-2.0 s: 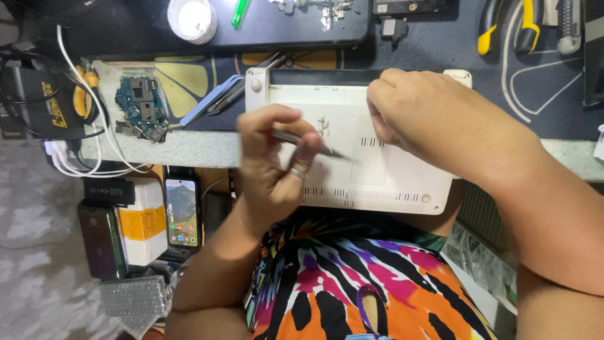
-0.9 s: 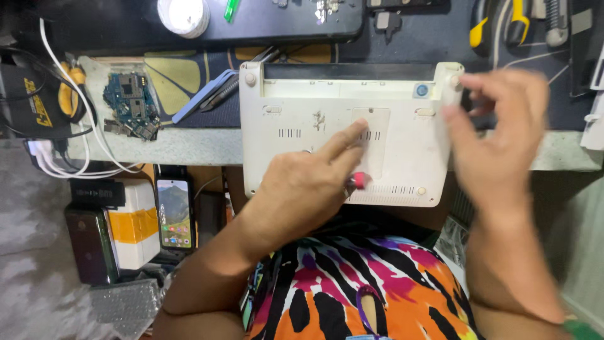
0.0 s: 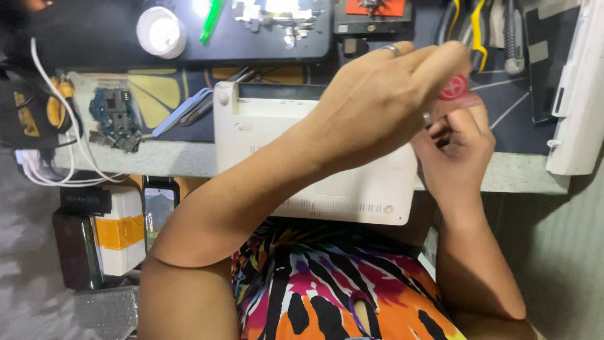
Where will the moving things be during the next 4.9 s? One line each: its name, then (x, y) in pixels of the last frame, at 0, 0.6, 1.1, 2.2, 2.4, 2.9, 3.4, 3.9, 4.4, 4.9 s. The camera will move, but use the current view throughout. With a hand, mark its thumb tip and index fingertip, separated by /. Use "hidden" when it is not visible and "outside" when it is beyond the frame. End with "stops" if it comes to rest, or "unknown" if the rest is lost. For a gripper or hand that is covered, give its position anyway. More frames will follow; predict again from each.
left hand: (452, 97)/(451, 71) (458, 88)/(478, 58) (479, 94)/(462, 86) (480, 98)/(456, 92) (489, 97)/(474, 87) (477, 86)/(452, 88) (500, 92)/(483, 88) (499, 73)/(483, 65) (502, 71)/(492, 62) (487, 83)/(510, 55)
right hand: (412, 122)/(425, 112) (406, 126)/(429, 102) (411, 129)/(430, 114) (412, 127)/(445, 97) (411, 124)/(450, 92) (407, 122)/(433, 103) (408, 119)/(426, 108) (398, 121)/(419, 114) (406, 120)/(422, 111) (422, 118)/(426, 116)

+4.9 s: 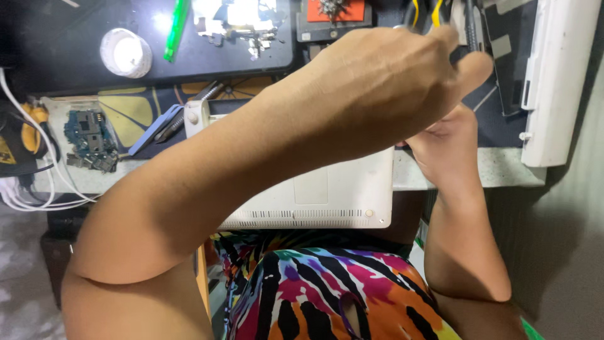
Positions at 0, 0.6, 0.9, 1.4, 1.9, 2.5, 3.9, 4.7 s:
left hand: (438, 83)/(455, 55) (426, 82)/(441, 62) (434, 72)/(446, 60) (427, 80)/(439, 67) (433, 80)/(438, 72) (434, 89)/(438, 67) (442, 58)/(446, 49) (436, 63)/(438, 61)
right hand: (392, 120)/(395, 117) (392, 116)/(398, 113) (392, 117)/(396, 114) (392, 113)/(399, 107) (396, 113)/(400, 113) (391, 117)/(398, 114) (389, 108)/(402, 90) (390, 110)/(403, 85)

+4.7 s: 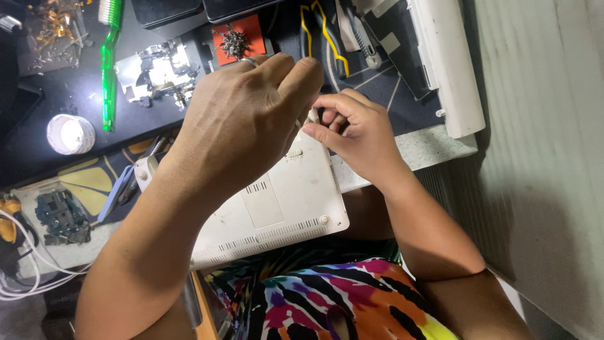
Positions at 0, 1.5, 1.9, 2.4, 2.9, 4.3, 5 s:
silver precision screwdriver with red cap: (300, 124) hidden hidden hidden hidden (289, 136) (261, 173)
left hand: (302, 90)/(297, 90) (309, 113)/(309, 104) (305, 113)/(309, 98) (302, 118)/(305, 108) (302, 107)/(320, 90) (282, 161)/(283, 154) (268, 183)/(255, 172)
right hand: (305, 131)/(309, 106) (309, 131)/(321, 123) (310, 129)/(315, 115) (313, 128)/(327, 121) (312, 130)/(318, 117) (317, 120)/(312, 106) (313, 125)/(317, 123)

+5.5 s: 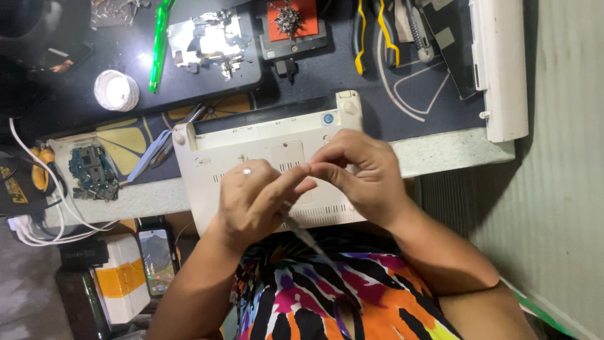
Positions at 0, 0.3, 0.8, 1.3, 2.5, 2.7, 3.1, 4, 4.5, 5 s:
white netbook laptop: (274, 168) (274, 168) (274, 168) (274, 168) (280, 169) (285, 163) (335, 141) (299, 188) (302, 188) (303, 194)
silver precision screwdriver with red cap: (294, 227) (291, 226) (203, 187) (104, 113) (247, 172) (243, 186) (278, 236) (181, 176) (247, 119) (294, 96)
left hand: (303, 179)/(299, 163) (297, 182)/(304, 167) (210, 144)/(204, 141) (117, 101)/(113, 102) (266, 155)/(250, 145) (264, 158)/(255, 155) (284, 196)/(275, 187) (210, 165)/(195, 156) (251, 123)/(233, 110) (303, 94)/(298, 77)
right hand: (317, 169)/(320, 164) (309, 182)/(310, 172) (295, 189)/(297, 179) (291, 189)/(292, 179) (355, 227)/(357, 211) (362, 219)/(362, 190) (403, 167)/(416, 134) (315, 136)/(327, 93) (315, 136)/(328, 90) (318, 131)/(326, 97)

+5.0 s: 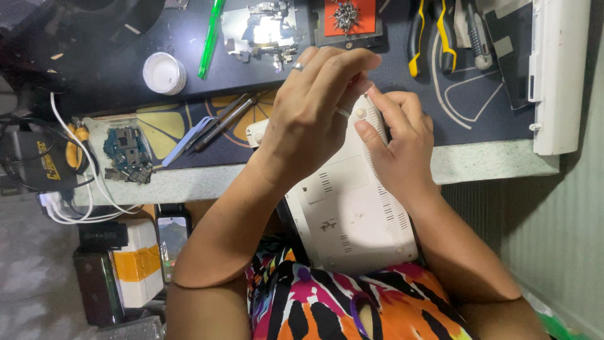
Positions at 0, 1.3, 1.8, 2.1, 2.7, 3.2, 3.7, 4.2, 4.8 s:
silver precision screwdriver with red cap: (359, 81) hidden hidden hidden hidden hidden hidden hidden (308, 125)
left hand: (366, 81)/(369, 61) (388, 82)/(387, 80) (394, 82)/(384, 88) (377, 73)/(372, 75) (395, 79)/(407, 60) (404, 71)/(411, 54) (396, 71)/(399, 55) (365, 82)/(356, 70) (315, 117)/(302, 114)
right hand: (358, 125)/(371, 91) (355, 124)/(369, 100) (356, 125)/(373, 99) (355, 125)/(374, 98) (358, 125)/(377, 102) (358, 125)/(378, 102) (359, 126)/(377, 104) (360, 123)/(376, 92) (358, 119)/(365, 108)

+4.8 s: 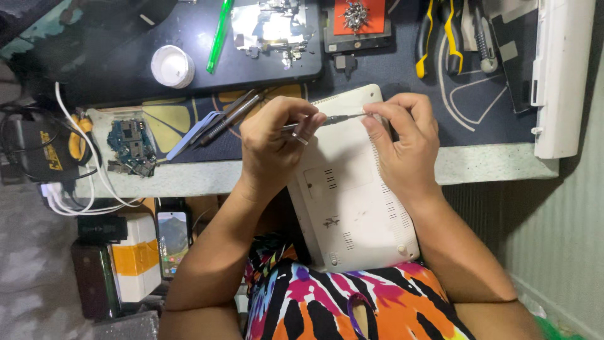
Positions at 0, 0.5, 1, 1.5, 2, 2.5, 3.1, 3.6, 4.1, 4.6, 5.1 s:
silver precision screwdriver with red cap: (316, 123) (326, 189) (331, 188) (322, 168) (259, 177) (303, 191) (315, 191) (324, 190) (322, 179) (302, 170) (281, 156)
left hand: (323, 116)/(311, 112) (334, 202)/(306, 179) (332, 196)/(311, 179) (319, 177)/(311, 161) (262, 184)/(240, 165) (309, 205)/(301, 187) (319, 199)/(324, 183) (333, 194)/(347, 184) (324, 191)/(337, 179) (314, 173)/(289, 156) (292, 161)/(252, 137)
right hand: (364, 119)/(371, 109) (332, 101)/(335, 97) (171, 68)/(180, 63) (310, 131)/(300, 118) (326, 125)/(318, 117) (322, 138)/(320, 119) (322, 139)/(319, 118) (337, 193)/(329, 161) (329, 197)/(326, 158) (329, 193)/(325, 164) (328, 188)/(330, 175)

